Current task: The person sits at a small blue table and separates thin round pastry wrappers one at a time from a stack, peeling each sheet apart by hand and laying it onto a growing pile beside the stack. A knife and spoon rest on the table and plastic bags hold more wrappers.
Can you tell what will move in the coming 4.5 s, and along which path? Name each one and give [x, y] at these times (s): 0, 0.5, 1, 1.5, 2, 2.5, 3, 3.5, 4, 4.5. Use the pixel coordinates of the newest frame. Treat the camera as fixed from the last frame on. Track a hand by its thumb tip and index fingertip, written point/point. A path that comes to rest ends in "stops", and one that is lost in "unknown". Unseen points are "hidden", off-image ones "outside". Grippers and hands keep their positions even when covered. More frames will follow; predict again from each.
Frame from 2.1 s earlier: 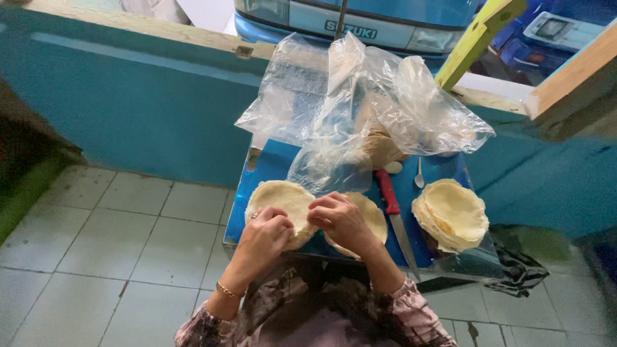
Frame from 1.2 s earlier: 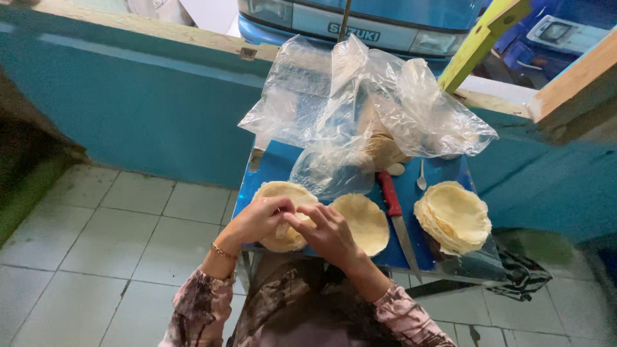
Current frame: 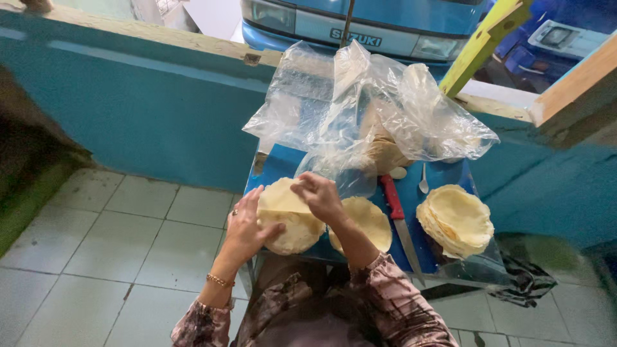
thin round pastry wrapper: [285, 198] [337, 198] [385, 280] [367, 216] [365, 225] stops
thin round pastry wrapper: [292, 231] [292, 231] [292, 231] [292, 231] [292, 231] [292, 231] [292, 231] [292, 231] [285, 211] [289, 211]
left hand: [284, 226]/[259, 185] [308, 214]/[292, 184] [357, 280]/[362, 271] [336, 221]/[339, 220] [328, 239]/[335, 233] [330, 246]/[329, 219] [294, 253]/[292, 236] [278, 246]/[274, 235] [284, 240]/[281, 236] [303, 238]/[296, 231]
right hand: [293, 186]/[297, 183] [353, 183]/[346, 176] [394, 259]/[385, 251] [378, 239]/[375, 232] [386, 262]/[373, 244] [364, 266]/[371, 241] [317, 237]/[315, 227] [297, 239]/[299, 234] [296, 229]/[298, 226] [329, 203]/[326, 202]

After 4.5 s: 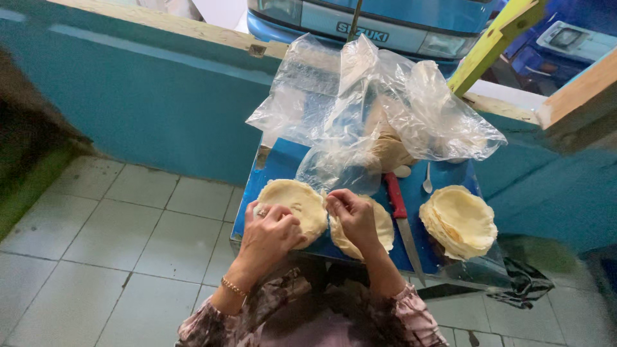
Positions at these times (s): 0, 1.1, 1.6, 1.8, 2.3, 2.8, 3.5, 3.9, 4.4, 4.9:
thin round pastry wrapper: [292, 208] [290, 199] [287, 196] [288, 199] [289, 197] [318, 184] [363, 216] [360, 224] [366, 223] [358, 225]
left hand: [303, 234]/[297, 227] [301, 215]/[296, 215] [288, 210]/[289, 207] [279, 213]/[273, 207] [274, 200]/[272, 196] [323, 154]/[324, 153] [360, 192]/[360, 190] [326, 223]/[327, 226] [352, 240]/[357, 216] [335, 208]/[333, 205]
right hand: [331, 200]/[328, 199] [306, 225]/[307, 213] [291, 221]/[292, 208] [294, 208]/[294, 202] [305, 194]/[300, 189] [334, 168]/[331, 166] [389, 211]/[390, 206] [362, 255]/[356, 241] [354, 271]/[353, 245] [365, 235]/[366, 227]

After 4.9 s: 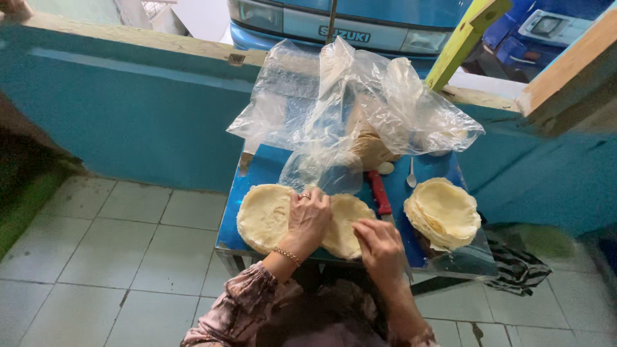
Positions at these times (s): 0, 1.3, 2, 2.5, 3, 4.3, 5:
thin round pastry wrapper: [268, 218] [268, 218] [270, 208] [273, 203] [282, 194] [346, 221] [359, 177]
left hand: [325, 210]/[323, 206] [291, 239]/[287, 230] [286, 225]/[285, 226] [273, 201]/[267, 199] [274, 192]/[268, 182] [334, 221]/[334, 220] [342, 159]/[345, 159]
right hand: [355, 234]/[355, 226] [307, 222]/[302, 214] [298, 237]/[296, 222] [288, 218]/[292, 202] [290, 190]/[301, 195] [366, 233]/[367, 225] [386, 170]/[378, 158]

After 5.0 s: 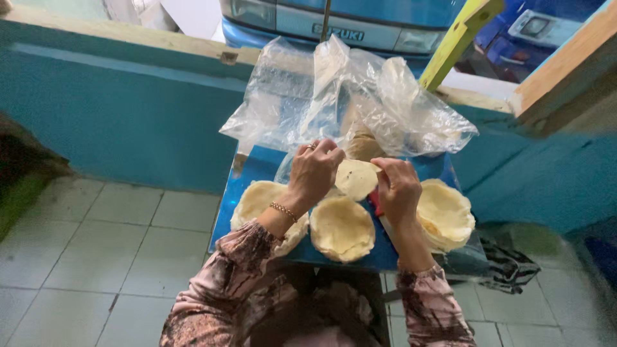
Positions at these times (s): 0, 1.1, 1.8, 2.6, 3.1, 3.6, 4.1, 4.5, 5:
thin round pastry wrapper: [355, 179] [345, 227] [342, 227] [342, 222] [346, 226] stops
thin round pastry wrapper: [260, 209] [260, 209] [260, 209] [260, 209] [266, 212] [268, 210] [270, 206] [272, 204] [279, 210]
left hand: [338, 161]/[340, 160] [334, 236]/[336, 213] [308, 255]/[313, 242] [319, 268]/[322, 256] [250, 222]/[244, 210] [252, 211]/[250, 210] [259, 213]/[257, 205] [275, 215]/[258, 205] [275, 223]/[272, 222]
right hand: [382, 171]/[374, 159] [367, 263]/[354, 244] [342, 247]/[344, 245] [338, 255]/[339, 252] [274, 229]/[278, 219] [268, 224]/[271, 218] [271, 215]/[274, 212] [280, 214]/[281, 210] [295, 212]/[290, 205]

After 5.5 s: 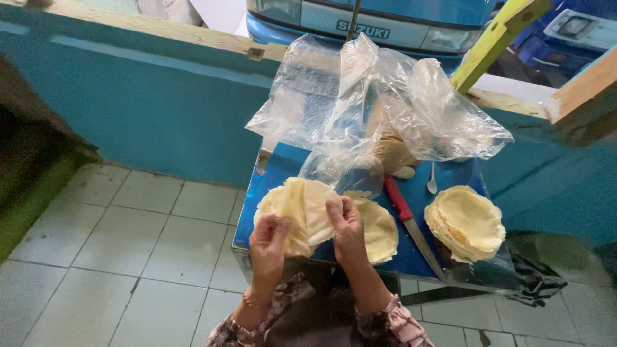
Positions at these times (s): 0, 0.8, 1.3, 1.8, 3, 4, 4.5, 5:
thin round pastry wrapper: [313, 211] [318, 212] [404, 206] [363, 225] [376, 231] stops
thin round pastry wrapper: [281, 215] [282, 218] [279, 222] [279, 222] [301, 223] [296, 219] [299, 226] [312, 229]
left hand: [285, 220]/[288, 219] [268, 212]/[275, 205] [258, 209]/[265, 199] [255, 210]/[261, 201] [294, 232]/[296, 228] [296, 231]/[290, 208] [295, 235]/[289, 208] [286, 221]/[281, 207]
right hand: [332, 202]/[329, 199] [324, 199]/[322, 200] [407, 191]/[403, 192] [345, 245]/[349, 237] [319, 232]/[320, 231] [319, 227]/[313, 226] [309, 215]/[312, 212] [330, 210]/[323, 217]

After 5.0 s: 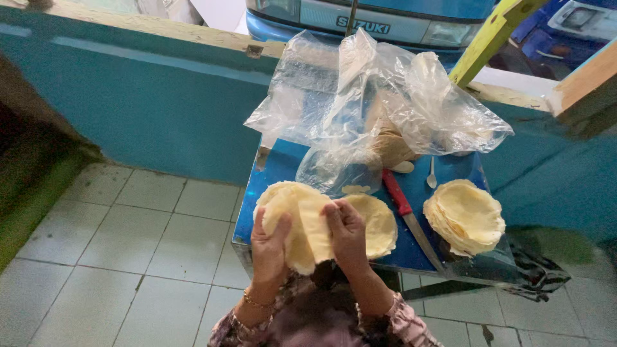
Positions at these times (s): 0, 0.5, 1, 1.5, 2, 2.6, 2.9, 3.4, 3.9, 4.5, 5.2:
thin round pastry wrapper: [312, 225] [318, 223] [303, 246] [304, 244] [309, 238] [318, 239] [322, 251] [364, 226] [377, 252] [360, 225] [362, 226]
thin round pastry wrapper: [284, 229] [273, 232] [274, 267] [279, 263] [276, 245] [281, 243] [277, 246] [290, 205] [286, 208] stops
left hand: [286, 216]/[281, 203] [268, 219]/[263, 209] [286, 255]/[281, 248] [293, 256]/[288, 248] [275, 244]/[271, 239] [279, 243]/[277, 235] [270, 240]/[267, 234] [281, 184]/[280, 179] [364, 237]/[365, 230] [336, 231]/[339, 234] [332, 251]/[339, 235]
right hand: [330, 205]/[322, 213] [346, 207]/[342, 206] [333, 228]/[294, 226] [331, 234]/[303, 218] [319, 235]/[313, 227] [311, 248]/[307, 234] [312, 247]/[310, 238] [390, 204]/[377, 202] [391, 237]/[388, 222] [381, 250]/[373, 243] [388, 262]/[378, 246]

